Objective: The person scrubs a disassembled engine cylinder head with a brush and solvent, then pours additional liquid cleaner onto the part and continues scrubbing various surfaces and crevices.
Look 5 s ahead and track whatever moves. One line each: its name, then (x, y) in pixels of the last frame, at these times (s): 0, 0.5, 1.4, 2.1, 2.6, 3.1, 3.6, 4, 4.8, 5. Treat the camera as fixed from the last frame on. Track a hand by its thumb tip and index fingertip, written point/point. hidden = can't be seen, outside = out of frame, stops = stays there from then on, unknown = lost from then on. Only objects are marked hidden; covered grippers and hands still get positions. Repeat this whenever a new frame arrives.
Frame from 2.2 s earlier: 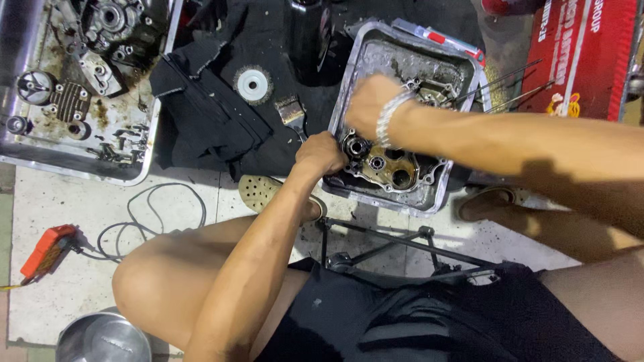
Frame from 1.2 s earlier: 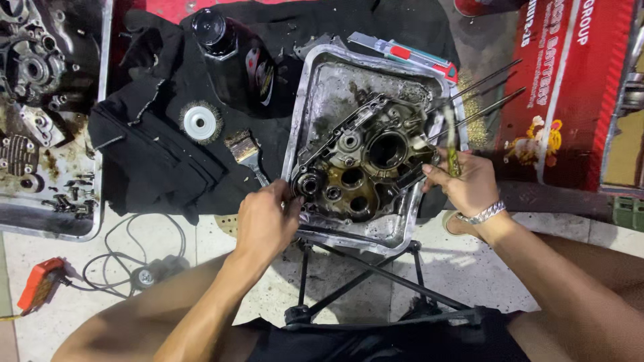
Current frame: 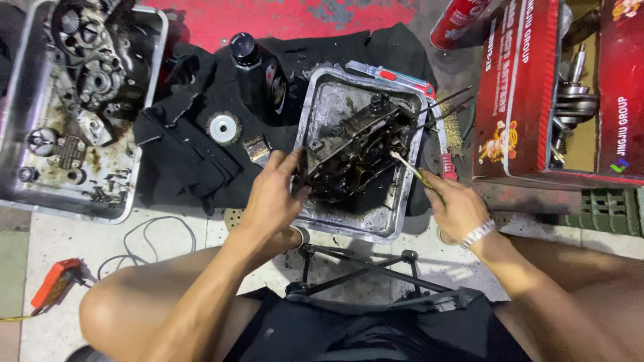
oily engine crankcase half with long studs: (357, 149) (362, 145) (365, 151) (366, 148) (364, 147) (361, 144) (364, 142) (366, 143) (367, 138) (365, 143)
green and white toothbrush: (415, 172) (415, 167) (404, 178) (419, 147) (426, 145) (397, 174) (387, 175) (387, 176) (359, 193) (378, 186)
left hand: (306, 190)/(299, 147) (315, 188)/(309, 146) (315, 185)/(307, 148) (316, 187)/(308, 149) (316, 185)/(309, 148) (318, 188)/(309, 151) (320, 189)/(310, 155) (323, 190)/(315, 153) stops
right hand: (428, 191)/(424, 170) (428, 194)/(418, 171) (422, 205)/(410, 184) (451, 155)/(428, 146) (468, 149)/(442, 139) (409, 198)/(405, 182) (392, 189)/(388, 175) (394, 193)/(390, 182) (372, 221)/(365, 205) (398, 214)/(386, 188)

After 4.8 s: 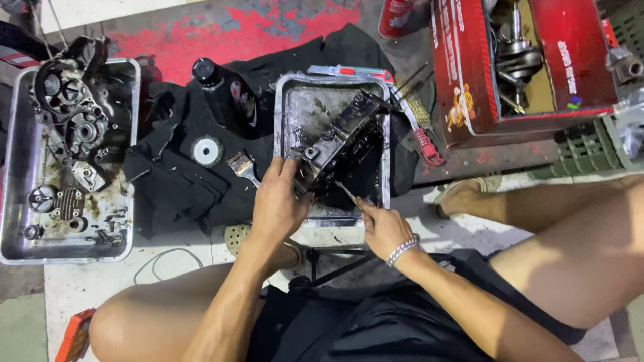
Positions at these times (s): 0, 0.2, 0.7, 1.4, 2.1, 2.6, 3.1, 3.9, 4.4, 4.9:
green and white toothbrush: (351, 196) (366, 186) (369, 181) (376, 177) (364, 193) (367, 182) (366, 185) (367, 189) (372, 168) (374, 174)
right hand: (367, 220)/(359, 207) (390, 208)/(374, 186) (393, 195)/(377, 179) (398, 194)/(381, 175) (385, 211)/(374, 193) (389, 204)/(376, 180) (384, 197)/(372, 181) (389, 206)/(374, 192) (395, 193)/(384, 171) (386, 189)/(381, 173)

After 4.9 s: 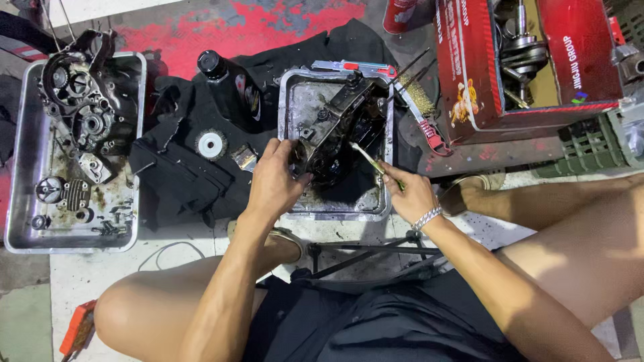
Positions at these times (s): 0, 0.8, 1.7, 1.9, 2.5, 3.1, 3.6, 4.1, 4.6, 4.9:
green and white toothbrush: (374, 164) (392, 147) (374, 171) (358, 190) (340, 199) (348, 196) (360, 187) (364, 184) (364, 187) (340, 188)
right hand: (386, 178)/(382, 163) (407, 161)/(400, 148) (388, 195)/(383, 179) (371, 207)/(367, 192) (354, 217)/(347, 205) (361, 215)/(354, 200) (372, 204)/(368, 191) (379, 201)/(371, 183) (374, 198)/(368, 186) (354, 201)/(344, 185)

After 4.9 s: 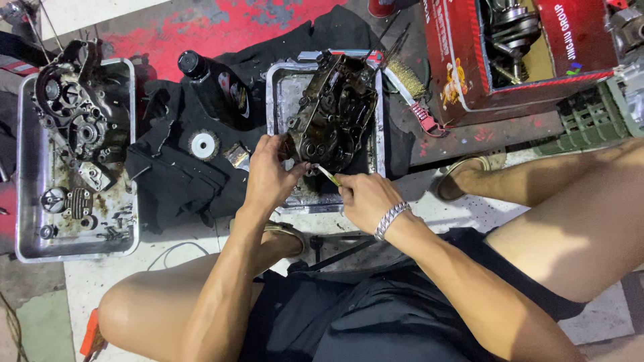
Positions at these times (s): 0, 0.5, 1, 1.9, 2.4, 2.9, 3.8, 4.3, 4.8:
oily engine crankcase half with long studs: (334, 113) (336, 113) (336, 115) (332, 132) (335, 133) (330, 135) (341, 125) stops
green and white toothbrush: (333, 179) (343, 180) (354, 180) (365, 161) (361, 157) (381, 145) (412, 119) stops
left hand: (307, 166)/(289, 140) (310, 167)/(289, 139) (310, 169)/(290, 144) (298, 179)/(292, 173) (295, 155)/(289, 155) (291, 159)/(286, 158) (297, 155)/(300, 167) (296, 163)/(293, 163) (308, 168)/(307, 182)
right hand: (348, 192)/(338, 177) (356, 190)/(347, 179) (367, 190)/(358, 178) (374, 180)/(373, 170) (370, 178)/(377, 183) (372, 159)/(372, 170) (372, 151)/(384, 141) (371, 152)/(388, 147) (371, 152)/(390, 152)

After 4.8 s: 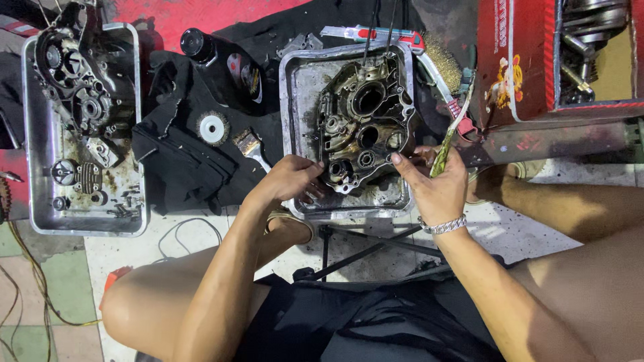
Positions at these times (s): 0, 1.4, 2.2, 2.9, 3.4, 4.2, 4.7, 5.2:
oily engine crankcase half with long studs: (364, 125) (353, 114) (333, 115) (339, 109) (323, 123) (317, 119) (319, 122) (303, 116)
green and white toothbrush: (450, 136) (416, 149) (447, 121) (437, 172) stops
black plastic bottle with red label: (227, 70) (227, 70) (227, 70) (222, 74) (341, 20) (420, 169) (421, 161) (391, 133)
left hand: (323, 166)/(323, 179) (315, 158)/(292, 149) (289, 154)/(274, 142) (300, 154)/(286, 143) (292, 151)/(276, 140) (293, 166)/(265, 143) (296, 169)/(268, 147) (300, 168)/(271, 139)
right hand: (396, 159)/(418, 157) (385, 165)/(389, 163) (452, 139)/(460, 128) (199, 100)/(248, 52) (341, 27)/outside (436, 186)/(427, 145) (400, 194)/(389, 156) (319, 169)/(328, 152)

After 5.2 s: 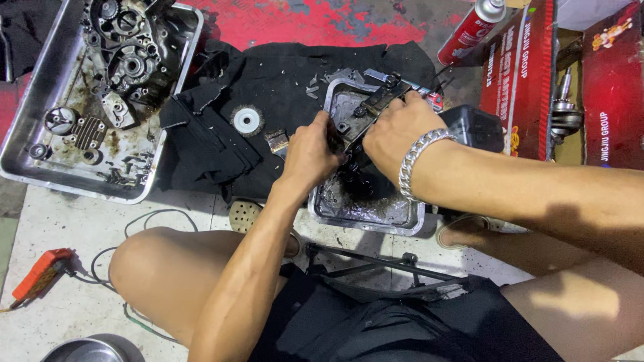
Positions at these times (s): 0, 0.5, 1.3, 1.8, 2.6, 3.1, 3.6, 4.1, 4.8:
oily engine crankcase half with long studs: (364, 119) (363, 120) (368, 122) (370, 123) (373, 123) (373, 123) (373, 124) (372, 124) (399, 122)
black plastic bottle with red label: (458, 133) (460, 131) (465, 136) (484, 121) (514, 89) (507, 82) (496, 101) (462, 141) (458, 171)
left hand: (343, 158)/(329, 129) (338, 157)/(329, 128) (338, 159)/(327, 122) (336, 155)/(329, 127) (338, 157)/(330, 125) (340, 157)/(330, 128) (340, 158)/(329, 126) (339, 159)/(330, 129) (361, 154)/(360, 118)
right hand: (391, 149)/(397, 141) (396, 158)/(396, 146) (408, 167)/(406, 149) (424, 126)/(428, 121) (462, 92)/(468, 84) (450, 86)/(458, 84) (443, 111)/(446, 107) (417, 161)/(419, 144) (452, 178)/(478, 160)

